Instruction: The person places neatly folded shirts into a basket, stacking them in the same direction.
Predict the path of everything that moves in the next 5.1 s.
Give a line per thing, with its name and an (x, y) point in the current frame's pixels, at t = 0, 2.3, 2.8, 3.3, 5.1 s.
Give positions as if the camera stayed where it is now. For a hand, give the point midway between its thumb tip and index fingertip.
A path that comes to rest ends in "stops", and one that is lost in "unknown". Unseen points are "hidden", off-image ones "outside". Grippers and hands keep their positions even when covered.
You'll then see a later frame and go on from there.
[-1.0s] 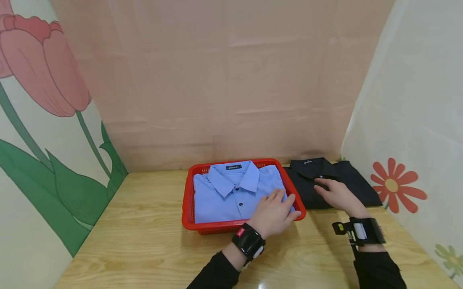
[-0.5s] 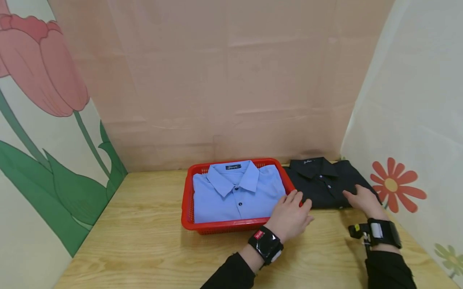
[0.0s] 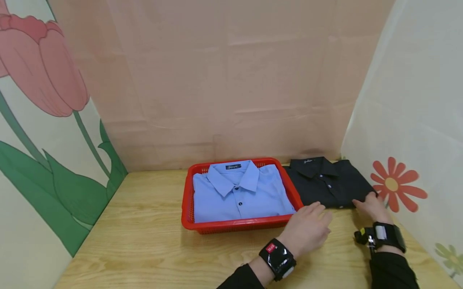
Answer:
folded black collared shirt: (330, 184) (327, 184) (329, 188) (337, 200) (339, 210)
left hand: (342, 223) (329, 212) stops

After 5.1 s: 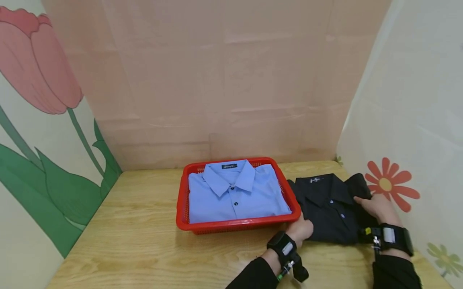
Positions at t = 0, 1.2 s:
folded black collared shirt: (334, 210) (333, 183)
right hand: (374, 202) (375, 179)

